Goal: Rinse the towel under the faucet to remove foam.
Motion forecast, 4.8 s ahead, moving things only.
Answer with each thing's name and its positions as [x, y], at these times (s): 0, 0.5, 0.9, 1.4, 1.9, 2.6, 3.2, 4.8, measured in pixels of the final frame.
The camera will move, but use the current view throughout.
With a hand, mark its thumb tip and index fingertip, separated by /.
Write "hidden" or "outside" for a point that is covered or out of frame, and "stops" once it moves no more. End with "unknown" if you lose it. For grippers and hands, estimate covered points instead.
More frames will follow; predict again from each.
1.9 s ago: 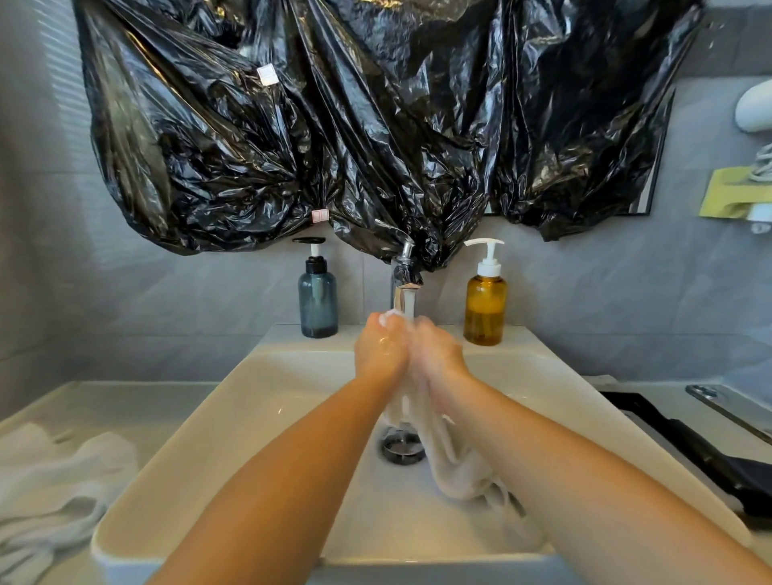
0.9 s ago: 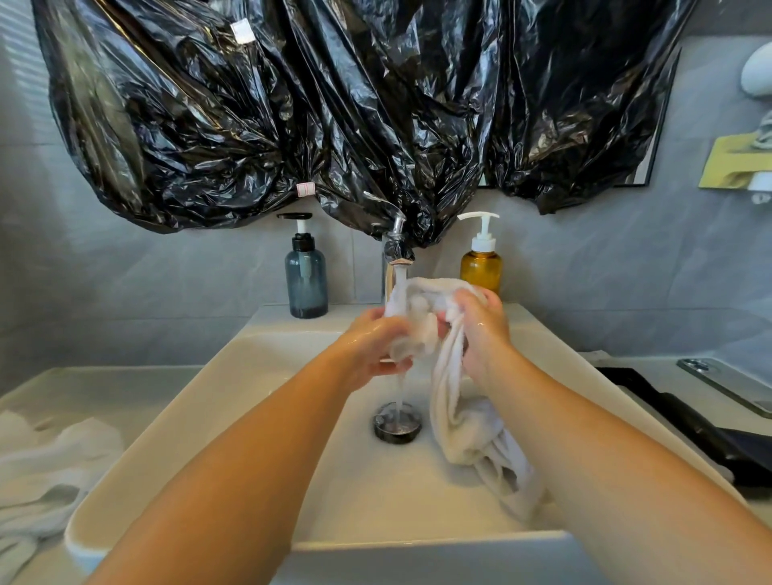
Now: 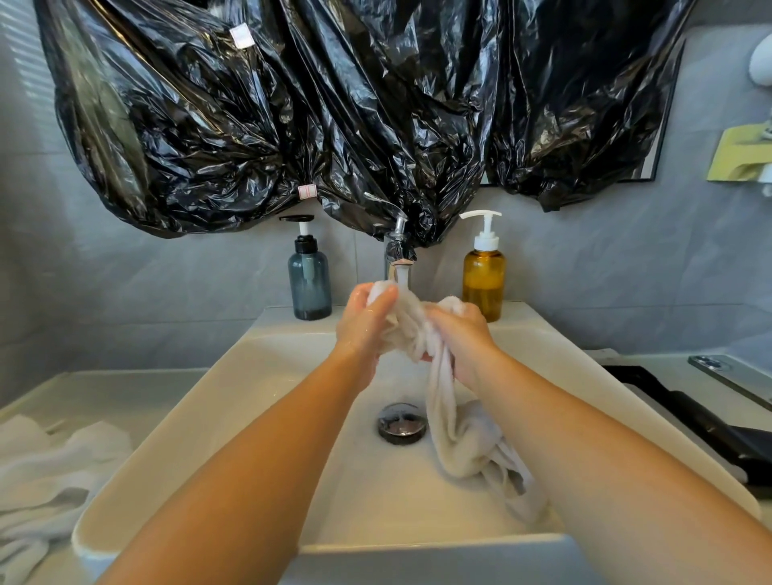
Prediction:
wet white towel: [443, 392] [437, 405] [437, 406] [433, 403] [434, 405] [424, 394] [425, 387] [410, 364]
left hand: [399, 287]/[392, 285] [407, 305]/[412, 317] [423, 299]/[440, 294] [386, 301]/[388, 295] [374, 302]/[386, 319] [361, 298]/[371, 309] [400, 378]/[396, 348] [368, 294]/[379, 307]
right hand: [411, 306]/[423, 314] [418, 299]/[409, 315] [444, 299]/[428, 315] [429, 300]/[418, 312] [406, 305]/[398, 313] [404, 306]/[394, 315] [388, 302]/[398, 315] [416, 305]/[405, 324]

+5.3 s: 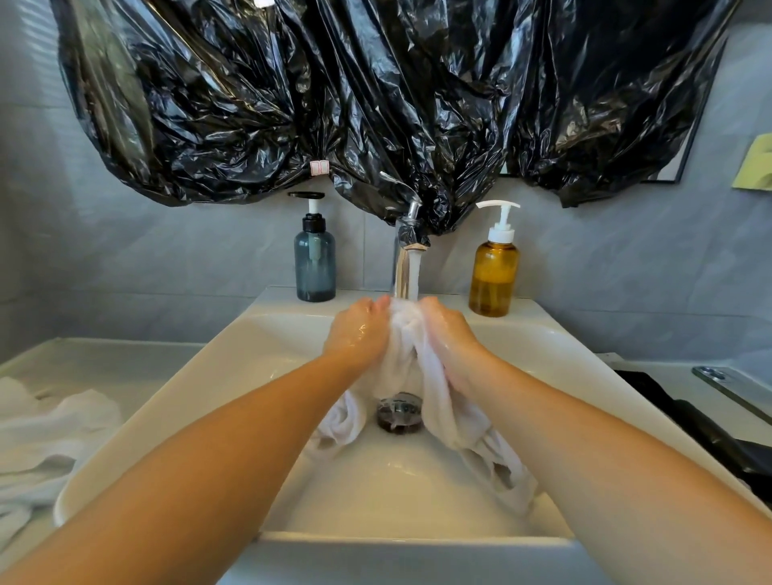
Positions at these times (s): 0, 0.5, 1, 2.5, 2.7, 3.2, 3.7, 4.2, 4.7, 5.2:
wet white towel: [416, 356] [429, 409] [432, 406] [417, 315] [419, 344] [433, 353] [427, 383] [438, 386] [428, 370] [407, 346]
left hand: [381, 289]/[385, 311] [389, 404]/[394, 364] [405, 377]/[395, 373] [401, 335]/[399, 306] [407, 362]/[406, 315] [445, 374]/[429, 328] [419, 303]/[429, 321] [437, 314]/[439, 338] [368, 327]/[372, 313] [381, 307]/[375, 300]
right hand: [422, 303]/[413, 320] [408, 393]/[406, 368] [417, 375]/[425, 383] [417, 333]/[423, 306] [419, 348]/[422, 321] [414, 342]/[430, 328] [429, 298]/[418, 304] [438, 305]/[427, 316] [425, 340]/[416, 334] [401, 362]/[403, 319]

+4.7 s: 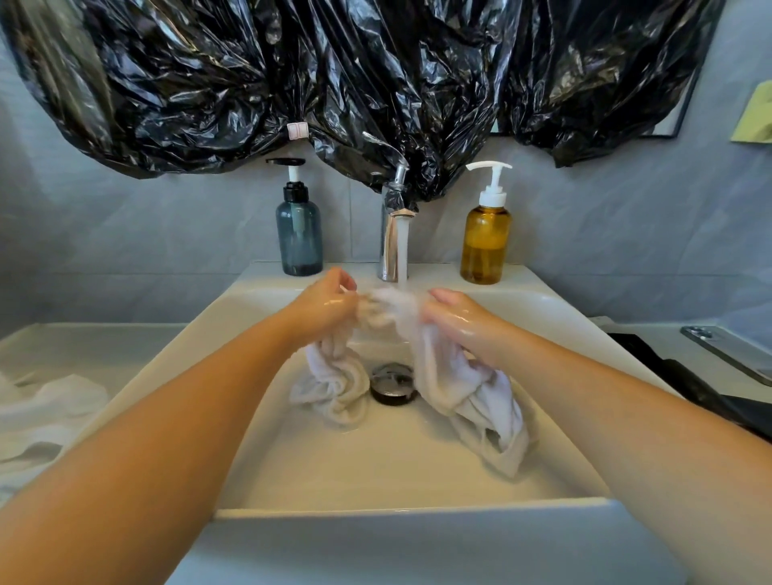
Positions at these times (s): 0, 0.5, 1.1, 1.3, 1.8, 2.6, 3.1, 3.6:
wet white towel: [420, 340] [397, 317] [403, 338] [424, 344] [414, 335] [405, 339] [415, 315] [408, 330]
left hand: [357, 299]/[360, 285] [368, 278]/[363, 271] [356, 294]/[355, 265] [420, 271]/[410, 301] [383, 282]/[380, 285] [369, 296]/[366, 291] [400, 233]/[404, 261] [376, 262]/[384, 279]
right hand: [416, 311]/[406, 305] [391, 333]/[393, 290] [381, 284]/[369, 297] [413, 275]/[400, 296] [408, 263]/[396, 283] [388, 267]/[386, 289] [424, 228]/[415, 251] [409, 249]/[407, 268]

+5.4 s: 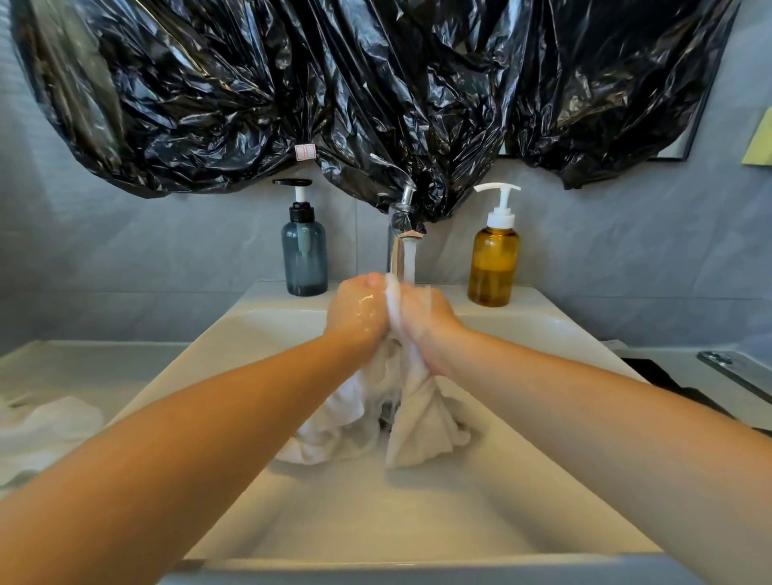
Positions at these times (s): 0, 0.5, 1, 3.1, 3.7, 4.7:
wet white towel: [392, 380] [385, 367] [375, 367] [386, 396] [377, 376] [378, 376]
left hand: [373, 291]/[387, 306] [368, 294]/[382, 304] [386, 255]/[382, 283] [385, 279]/[398, 297] [438, 320]/[430, 321] [376, 289]/[384, 300]

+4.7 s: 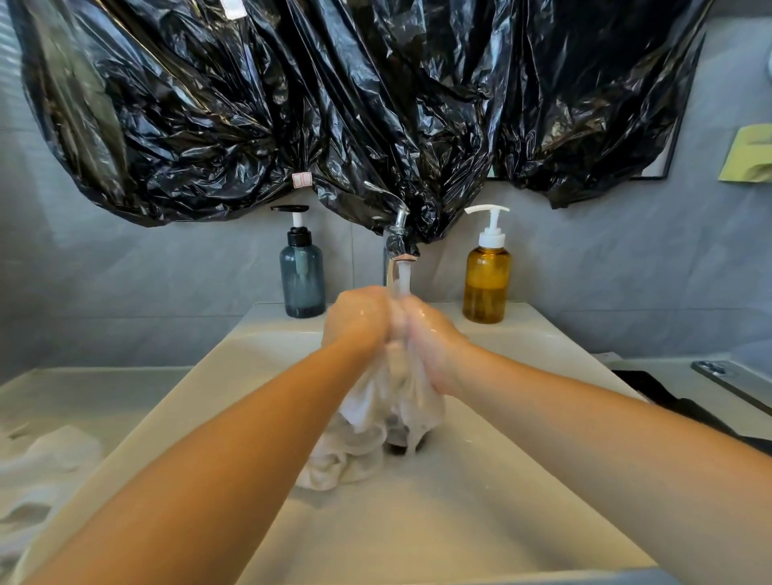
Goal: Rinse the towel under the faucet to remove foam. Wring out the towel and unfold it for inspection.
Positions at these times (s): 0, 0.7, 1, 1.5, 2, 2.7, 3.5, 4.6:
wet white towel: [376, 396] [358, 374] [349, 366] [368, 406] [365, 406] [405, 418] [407, 306] [437, 101]
left hand: [373, 310]/[381, 321] [345, 293]/[358, 311] [358, 289]/[355, 311] [371, 303]/[381, 316] [380, 294]/[392, 313] [383, 419]/[368, 389] [381, 293]/[394, 273] outside
right hand: [390, 297]/[380, 319] [369, 326]/[383, 336] [419, 347]/[418, 318] [377, 312]/[374, 326] [398, 312]/[377, 328] [448, 406]/[449, 377] [400, 332]/[397, 297] [417, 76]/[417, 75]

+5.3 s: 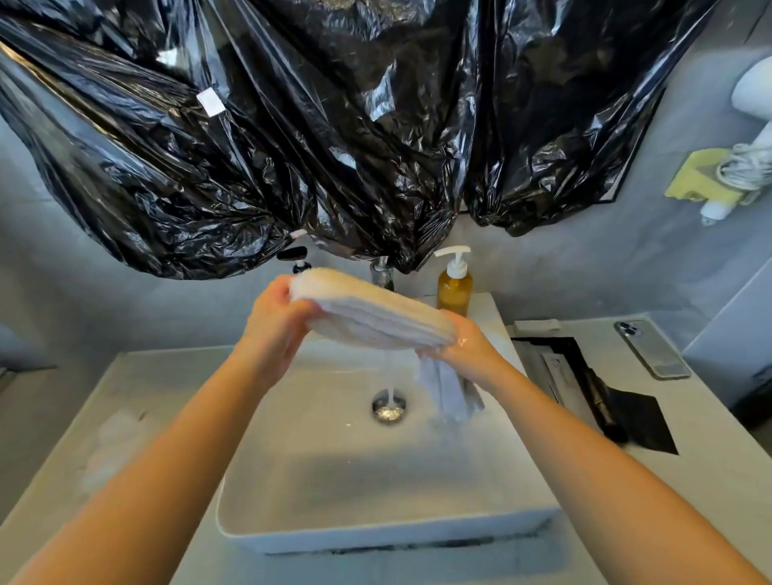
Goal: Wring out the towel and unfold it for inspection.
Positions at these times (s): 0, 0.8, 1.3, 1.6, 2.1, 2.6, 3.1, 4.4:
wet white towel: [384, 320] [400, 416] [382, 372] [389, 385] [396, 396] [396, 391] [395, 379] [374, 379]
left hand: [322, 314]/[320, 288] [390, 381]/[395, 378] [380, 361]/[362, 351] [374, 350]/[363, 352] [378, 356]/[382, 362] [400, 352]/[396, 357] [375, 358]/[362, 348] [351, 370]/[361, 377]
right hand: [413, 351]/[415, 323] [397, 398]/[402, 370] [393, 350]/[383, 356] [391, 359]/[392, 354] [392, 391]/[383, 383] [378, 405]/[388, 381] [381, 387]/[401, 375] [413, 338]/[389, 345]

